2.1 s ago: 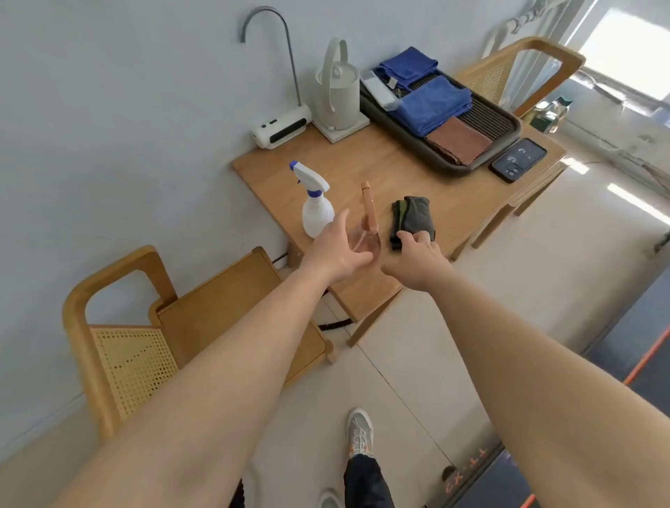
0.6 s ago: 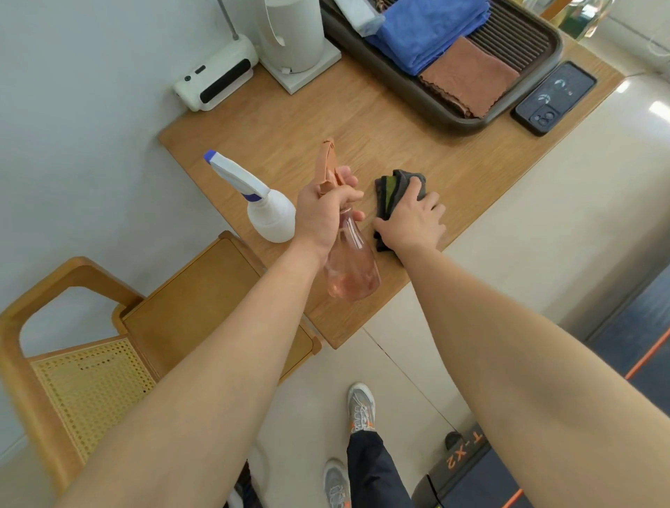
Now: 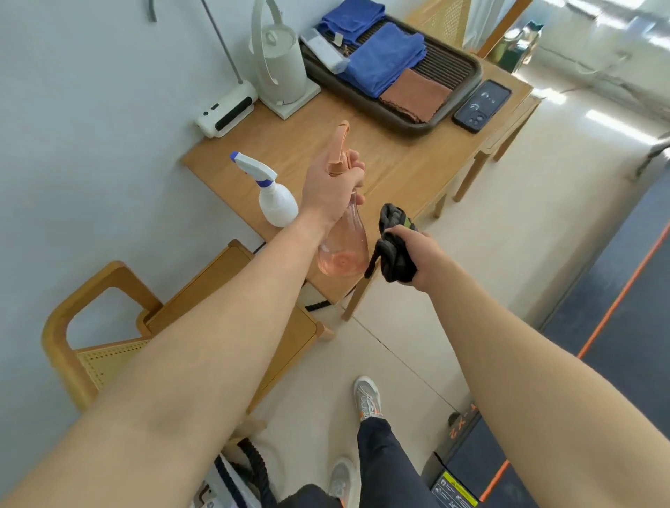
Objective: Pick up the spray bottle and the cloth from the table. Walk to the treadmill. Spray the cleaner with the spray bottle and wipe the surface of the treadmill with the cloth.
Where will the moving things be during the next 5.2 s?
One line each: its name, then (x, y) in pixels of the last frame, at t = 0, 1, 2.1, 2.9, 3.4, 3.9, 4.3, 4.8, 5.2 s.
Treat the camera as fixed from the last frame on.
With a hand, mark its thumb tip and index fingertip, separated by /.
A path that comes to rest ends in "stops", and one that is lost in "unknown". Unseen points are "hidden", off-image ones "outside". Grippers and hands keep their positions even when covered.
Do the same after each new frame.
orange translucent spray bottle: (343, 215) outside hidden hidden hidden hidden outside outside outside
dark gray cloth with green stripe: (393, 245) outside hidden hidden hidden hidden outside outside outside
left hand: (359, 180)/(360, 162) outside unknown
right hand: (383, 232)/(394, 235) outside unknown

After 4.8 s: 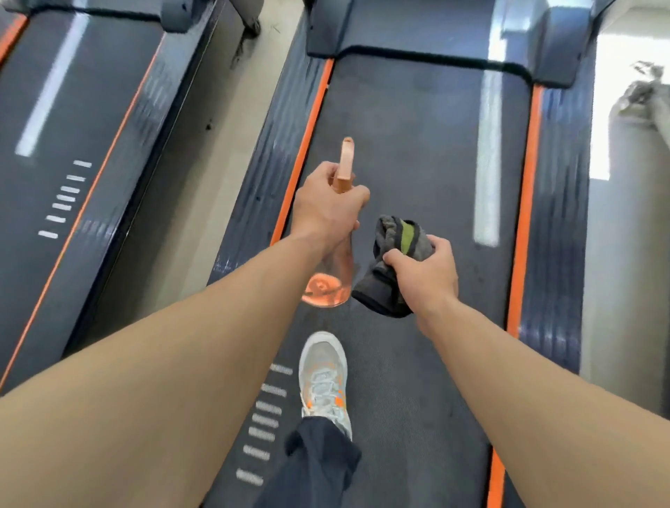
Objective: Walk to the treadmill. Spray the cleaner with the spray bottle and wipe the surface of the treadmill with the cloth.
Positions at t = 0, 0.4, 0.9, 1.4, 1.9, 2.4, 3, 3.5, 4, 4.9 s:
orange translucent spray bottle: (336, 243) (326, 158) (339, 123) (343, 132) (338, 127) (343, 129) (325, 138) (309, 144) (313, 151) (322, 165)
dark gray cloth with green stripe: (392, 264) (360, 167) (405, 105) (402, 112) (402, 112) (402, 111) (351, 87) (348, 83) (359, 93) (380, 126)
left hand: (358, 196)/(355, 186) (341, 122)/(338, 119) (358, 94)/(356, 93) (357, 106)/(353, 104) (351, 102)/(347, 100) (363, 105)/(359, 108) (338, 105)/(335, 106) (322, 111)/(320, 112) (330, 121)/(327, 120) (341, 141)/(338, 142)
right hand: (389, 250)/(416, 237) (355, 155)/(376, 145) (399, 115)/(413, 88) (392, 125)/(409, 101) (394, 125)/(410, 101) (393, 124)/(410, 102) (350, 89)/(350, 73) (347, 90)/(349, 73) (358, 99)/(359, 80) (377, 135)/(385, 114)

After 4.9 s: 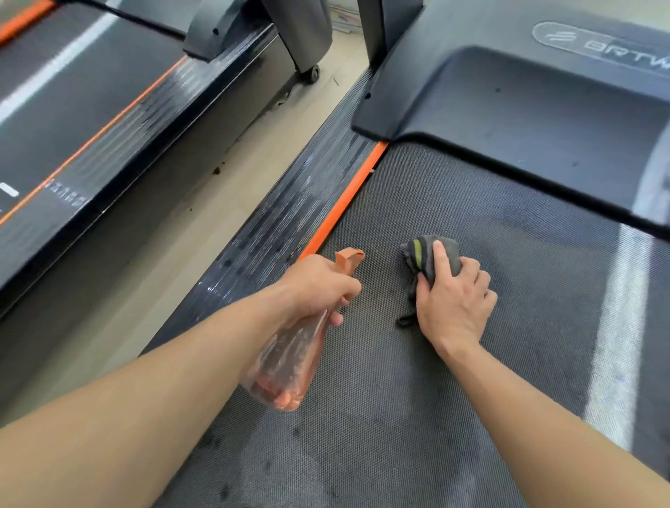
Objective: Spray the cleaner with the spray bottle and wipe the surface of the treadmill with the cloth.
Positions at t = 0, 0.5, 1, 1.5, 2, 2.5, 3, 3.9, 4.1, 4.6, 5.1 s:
orange translucent spray bottle: (307, 330) (275, 305) (281, 307) (374, 304) (422, 280) (438, 281) (433, 282) (432, 246) (426, 231) (414, 231) (459, 263)
dark gray cloth with green stripe: (429, 264) (349, 256) (348, 267) (435, 309) (472, 288) (512, 314) (508, 321) (582, 239) (471, 261) (444, 279) (499, 322)
left hand: (354, 295)/(349, 295) (322, 263)/(319, 258) (324, 266)/(325, 260) (435, 273)/(415, 270) (491, 274)/(482, 267) (497, 273)/(494, 268) (489, 273)/(483, 272) (493, 240)/(486, 238) (487, 222)/(479, 221) (469, 223)/(463, 225) (519, 265)/(513, 264)
right hand: (421, 276)/(443, 248) (346, 281)/(348, 251) (352, 293)/(346, 262) (436, 337)/(440, 297) (473, 312)/(480, 278) (504, 346)/(527, 306) (489, 344)/(526, 311) (564, 237)/(598, 225) (457, 279)/(475, 250) (446, 296)/(445, 266) (493, 349)/(503, 313)

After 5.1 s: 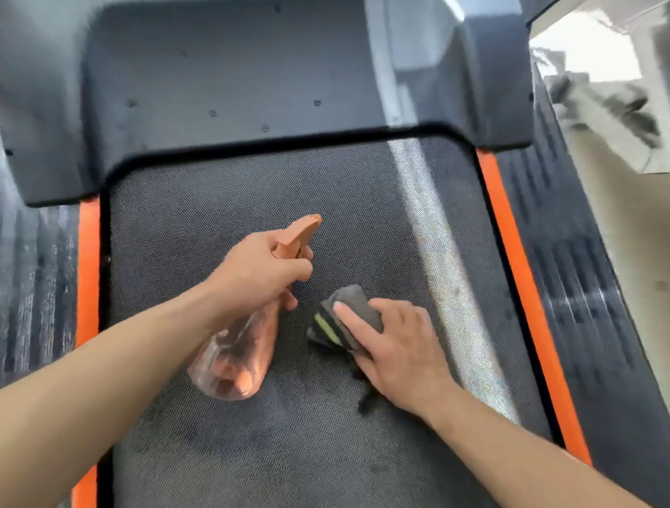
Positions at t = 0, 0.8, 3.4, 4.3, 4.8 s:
orange translucent spray bottle: (256, 314) (354, 284) (337, 319) (402, 375) (358, 505)
dark gray cloth with green stripe: (343, 319) (383, 300) (451, 247) (469, 412) (417, 503)
left hand: (313, 277)/(314, 266) (419, 253)/(410, 249) (408, 298)/(394, 274) (474, 381)/(458, 363) (455, 496)/(436, 467)
right hand: (353, 351)/(342, 309) (371, 331)/(387, 286) (448, 281)/(460, 254) (462, 442)/(483, 399) outside/(431, 488)

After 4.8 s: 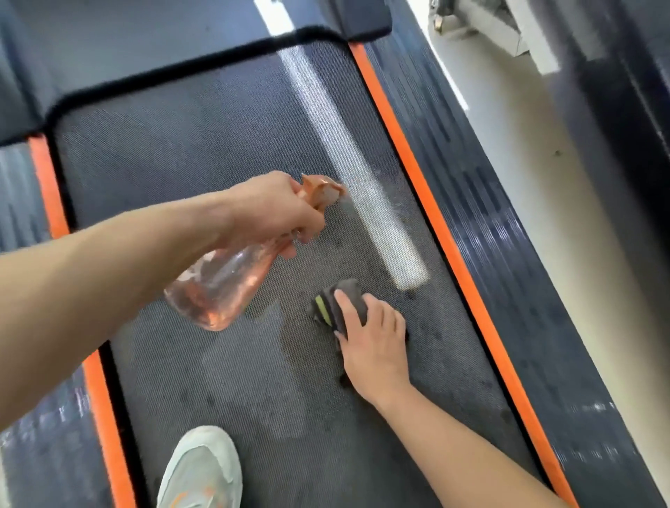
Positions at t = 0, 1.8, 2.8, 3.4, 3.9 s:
orange translucent spray bottle: (254, 255) (289, 288) (270, 330) (279, 392) (252, 440)
dark gray cloth with green stripe: (339, 308) (377, 220) (308, 229) (340, 321) (336, 322)
left hand: (317, 236)/(309, 231) (321, 236)/(318, 232) (282, 279)/(276, 273) (296, 335)/(290, 341) (260, 369)/(254, 375)
right hand: (339, 333)/(346, 293) (383, 236)/(391, 213) (313, 248)/(304, 217) (347, 345)/(341, 305) (341, 346)/(337, 305)

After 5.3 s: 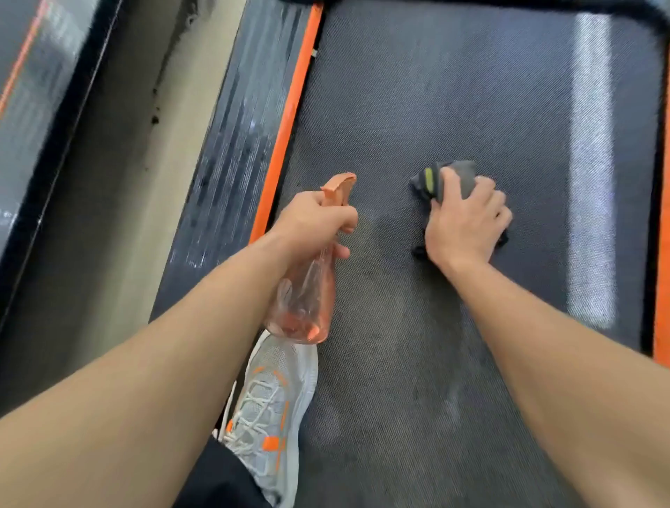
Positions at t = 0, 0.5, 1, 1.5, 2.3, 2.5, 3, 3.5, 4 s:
orange translucent spray bottle: (315, 267) (313, 274) (293, 317) (272, 306) (275, 299) (270, 326) (233, 337) (199, 335) (195, 353)
dark gray cloth with green stripe: (444, 186) (469, 212) (419, 253) (418, 254) (418, 254) (418, 253) (347, 183) (306, 200) (285, 232)
left hand: (356, 223)/(352, 219) (353, 231)/(351, 225) (334, 260)/(326, 257) (310, 259)/(299, 257) (303, 258)/(301, 257) (304, 283)/(303, 285) (269, 285)/(273, 272) (229, 285)/(230, 278) (228, 300)/(231, 295)
right hand: (435, 203)/(448, 178) (461, 226)/(476, 199) (409, 271)/(424, 240) (410, 265)/(424, 240) (413, 273)/(425, 243) (413, 272)/(423, 243) (336, 198)/(345, 173) (310, 220)/(305, 189) (294, 253)/(284, 224)

